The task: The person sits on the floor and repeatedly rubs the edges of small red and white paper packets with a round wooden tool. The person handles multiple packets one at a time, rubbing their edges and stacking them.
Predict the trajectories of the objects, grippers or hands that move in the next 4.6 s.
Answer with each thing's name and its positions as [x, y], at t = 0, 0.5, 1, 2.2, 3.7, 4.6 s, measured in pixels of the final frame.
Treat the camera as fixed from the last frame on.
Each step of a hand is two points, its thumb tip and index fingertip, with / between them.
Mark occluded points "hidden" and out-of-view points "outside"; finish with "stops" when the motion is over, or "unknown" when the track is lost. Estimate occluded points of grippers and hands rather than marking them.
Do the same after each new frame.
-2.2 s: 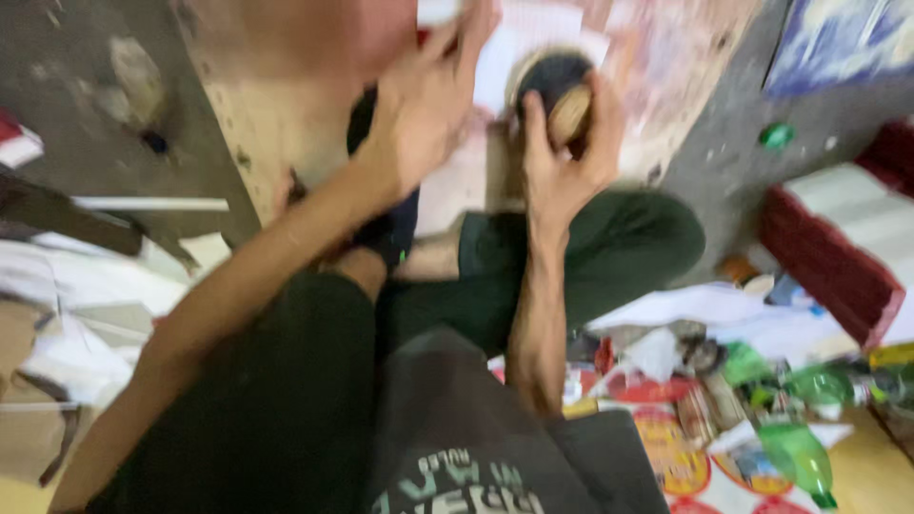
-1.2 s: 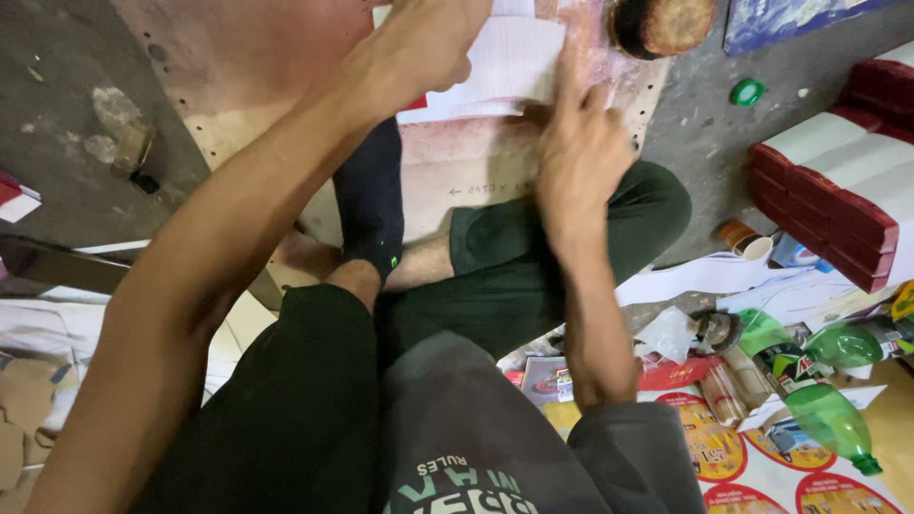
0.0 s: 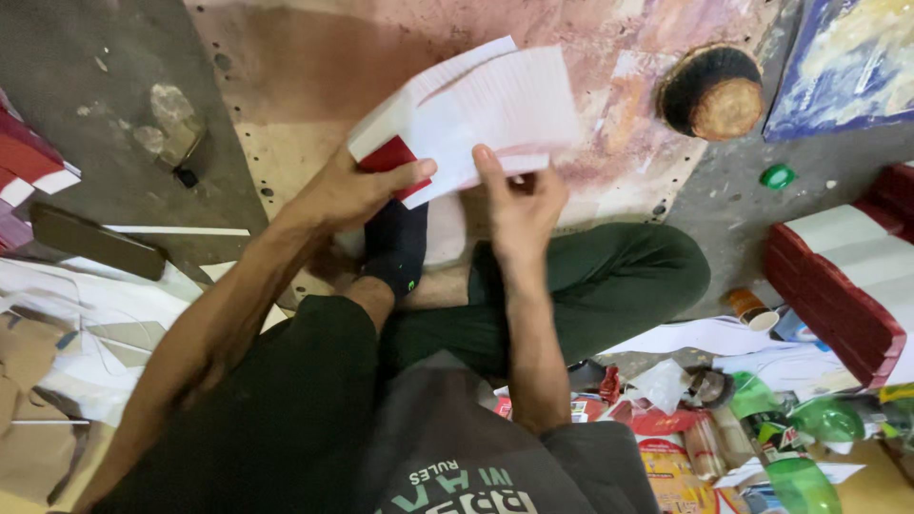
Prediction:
bunch of red and white paper packets: [464, 121] [443, 113] [431, 113] [447, 132] [417, 102] [431, 102]
left hand: [428, 175]/[432, 125] [415, 138]/[397, 91] [406, 155]/[421, 94] [434, 142]/[414, 96] [413, 131]/[395, 81] [393, 116]/[387, 70]
right hand: [487, 153]/[500, 153] [450, 177]/[469, 163] [489, 167]/[499, 148] [506, 166]/[503, 140] [481, 169]/[484, 148] [514, 188]/[516, 162]

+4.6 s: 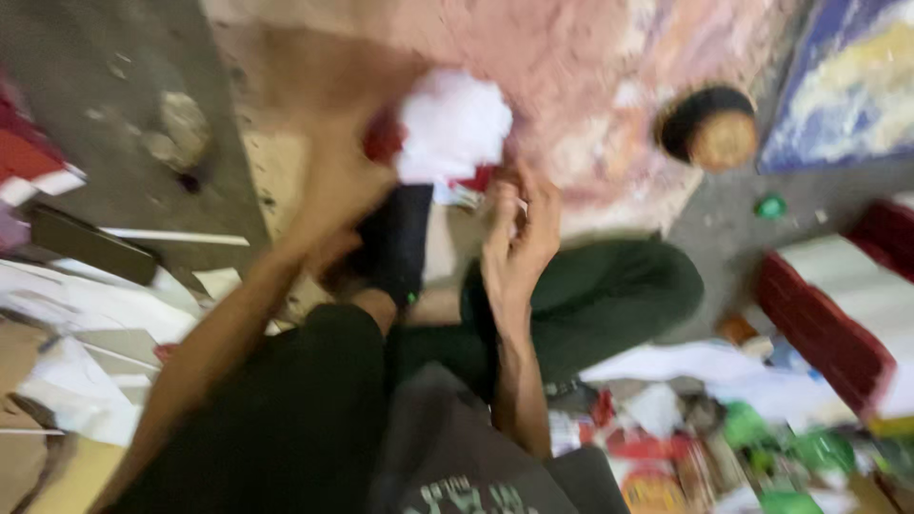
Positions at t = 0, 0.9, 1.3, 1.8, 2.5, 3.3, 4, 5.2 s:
bunch of red and white paper packets: [440, 126] [402, 107] [448, 133] [444, 147] [448, 131] [420, 113] [455, 165] [457, 163]
left hand: [402, 138]/[399, 95] [380, 121]/[364, 78] [435, 162]/[430, 103] [412, 156]/[413, 101] [423, 146]/[413, 102] [402, 143]/[397, 105] [417, 158]/[402, 97] [424, 151]/[424, 113]
right hand: [518, 210]/[520, 186] [474, 183]/[495, 162] [499, 192]/[503, 170] [507, 181]/[520, 161] [500, 184]/[499, 164] [479, 191]/[494, 176] [499, 198]/[504, 175] [497, 187]/[499, 173]

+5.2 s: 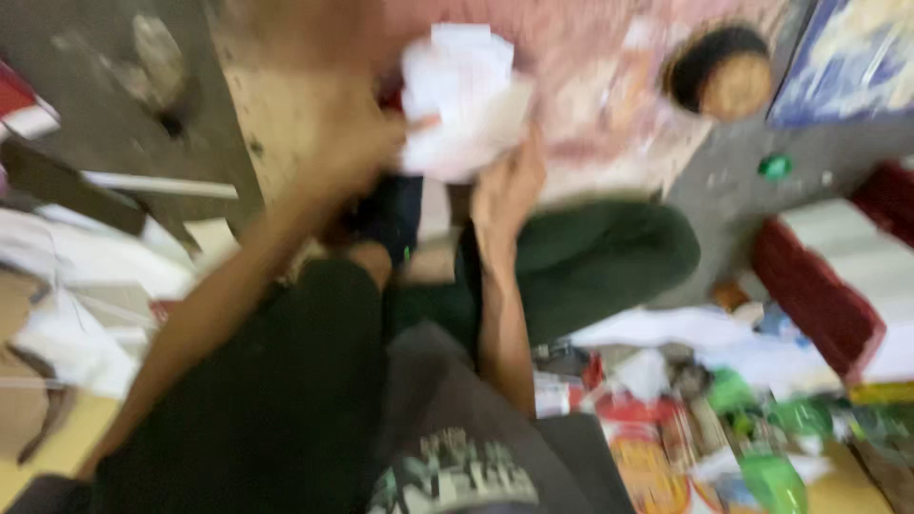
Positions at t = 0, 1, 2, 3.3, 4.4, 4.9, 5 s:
bunch of red and white paper packets: [454, 111] [396, 37] [425, 45] [417, 60] [426, 57] [423, 46] [455, 105]
left hand: [420, 96]/[420, 54] [394, 73]/[384, 25] [406, 83]/[394, 29] [372, 78]/[353, 14] [397, 58]/[379, 10] [409, 86]/[414, 46] [416, 79]/[411, 51]
right hand: [496, 139]/[498, 125] [474, 144]/[483, 129] [498, 132]/[506, 108] [508, 232]/[523, 208] [490, 143]/[505, 117] [500, 138]/[503, 115] [504, 133]/[508, 110]

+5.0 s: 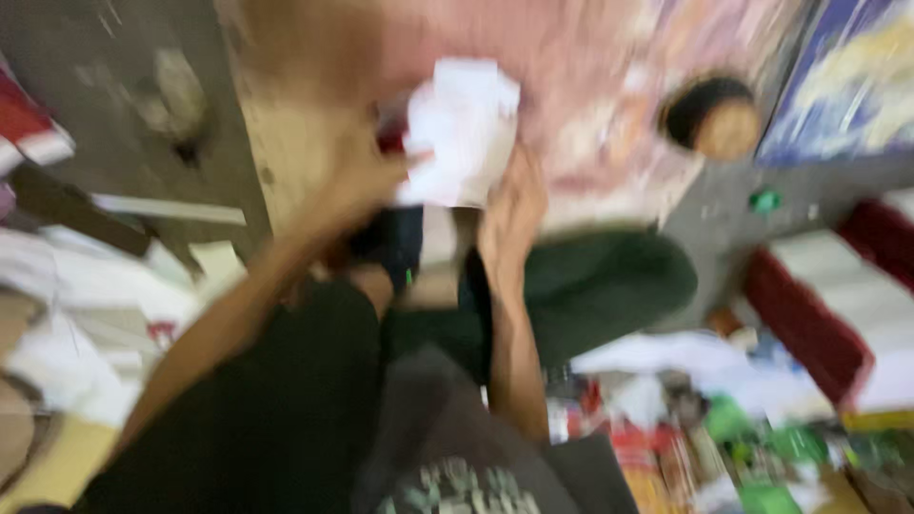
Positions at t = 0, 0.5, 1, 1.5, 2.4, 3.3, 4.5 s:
bunch of red and white paper packets: [450, 143] [447, 138] [444, 133] [395, 73] [436, 120] [438, 117] [397, 71]
left hand: [412, 118]/[407, 90] [419, 128]/[410, 104] [415, 124]/[417, 102] [365, 69]/[352, 17] [413, 117]/[389, 81] [405, 116]/[386, 76] [383, 101]/[384, 73]
right hand: [498, 170]/[502, 148] [497, 160]/[501, 142] [501, 163]/[499, 141] [484, 139]/[508, 114] [490, 158]/[483, 133] [484, 149]/[481, 129] [466, 144]/[478, 118]

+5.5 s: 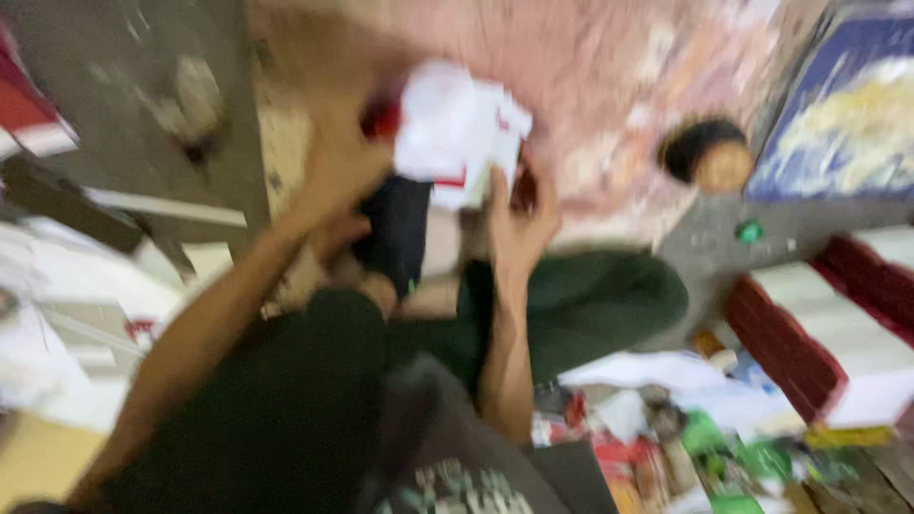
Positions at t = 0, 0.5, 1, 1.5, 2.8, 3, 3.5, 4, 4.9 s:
bunch of red and white paper packets: [436, 124] [418, 104] [423, 108] [450, 159] [439, 132] [421, 87] [435, 107] [436, 112] [411, 120]
left hand: [403, 119]/[398, 77] [409, 140]/[401, 94] [386, 110]/[389, 66] [412, 134]/[403, 94] [401, 129]/[409, 98] [401, 113]/[390, 89] [420, 133]/[413, 85] [424, 140]/[406, 89] [376, 118]/[377, 87]
right hand: [499, 173]/[509, 155] [478, 186]/[484, 163] [470, 201]/[467, 163] [486, 190]/[498, 161] [477, 176]/[484, 153] [479, 181]/[491, 158] [485, 176]/[492, 156] [485, 177]/[494, 154] [480, 187]/[489, 161]

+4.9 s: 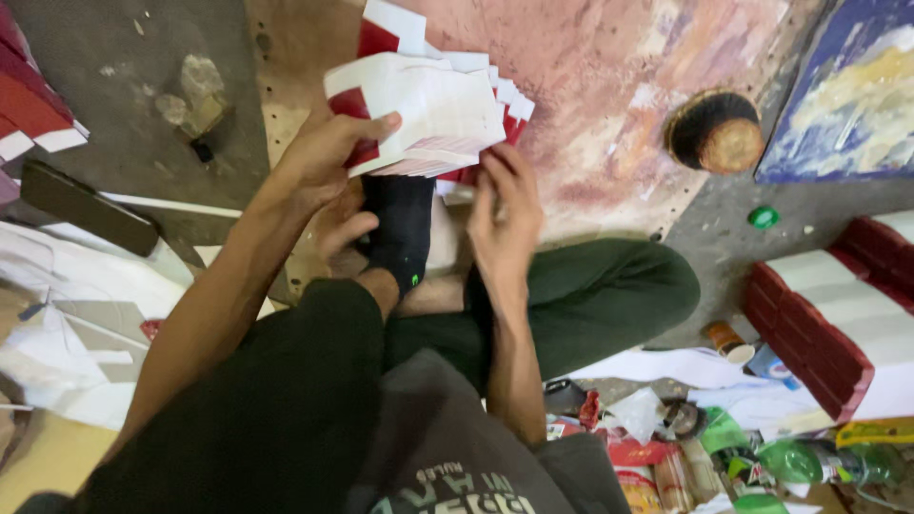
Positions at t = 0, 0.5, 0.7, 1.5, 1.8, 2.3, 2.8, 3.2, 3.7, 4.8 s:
bunch of red and white paper packets: [417, 114] [379, 84] [334, 55] [443, 112] [458, 146] [455, 133] [454, 145] [429, 96] [430, 96] [450, 146]
left hand: [383, 114]/[384, 84] [363, 85]/[377, 80] [319, 61]/[318, 65] [435, 143]/[428, 111] [428, 139]/[420, 117] [430, 135]/[413, 93] [434, 138]/[423, 105] [423, 112]/[417, 89] [423, 125]/[418, 102] [432, 138]/[408, 81]
right hand: [486, 177]/[494, 150] [444, 67]/[464, 27] [429, 56]/[440, 29] [496, 172]/[497, 150] [505, 176]/[504, 151] [496, 171]/[502, 153] [496, 176]/[495, 156] [482, 172]/[488, 148] [487, 171]/[490, 149] [495, 174]/[499, 149]

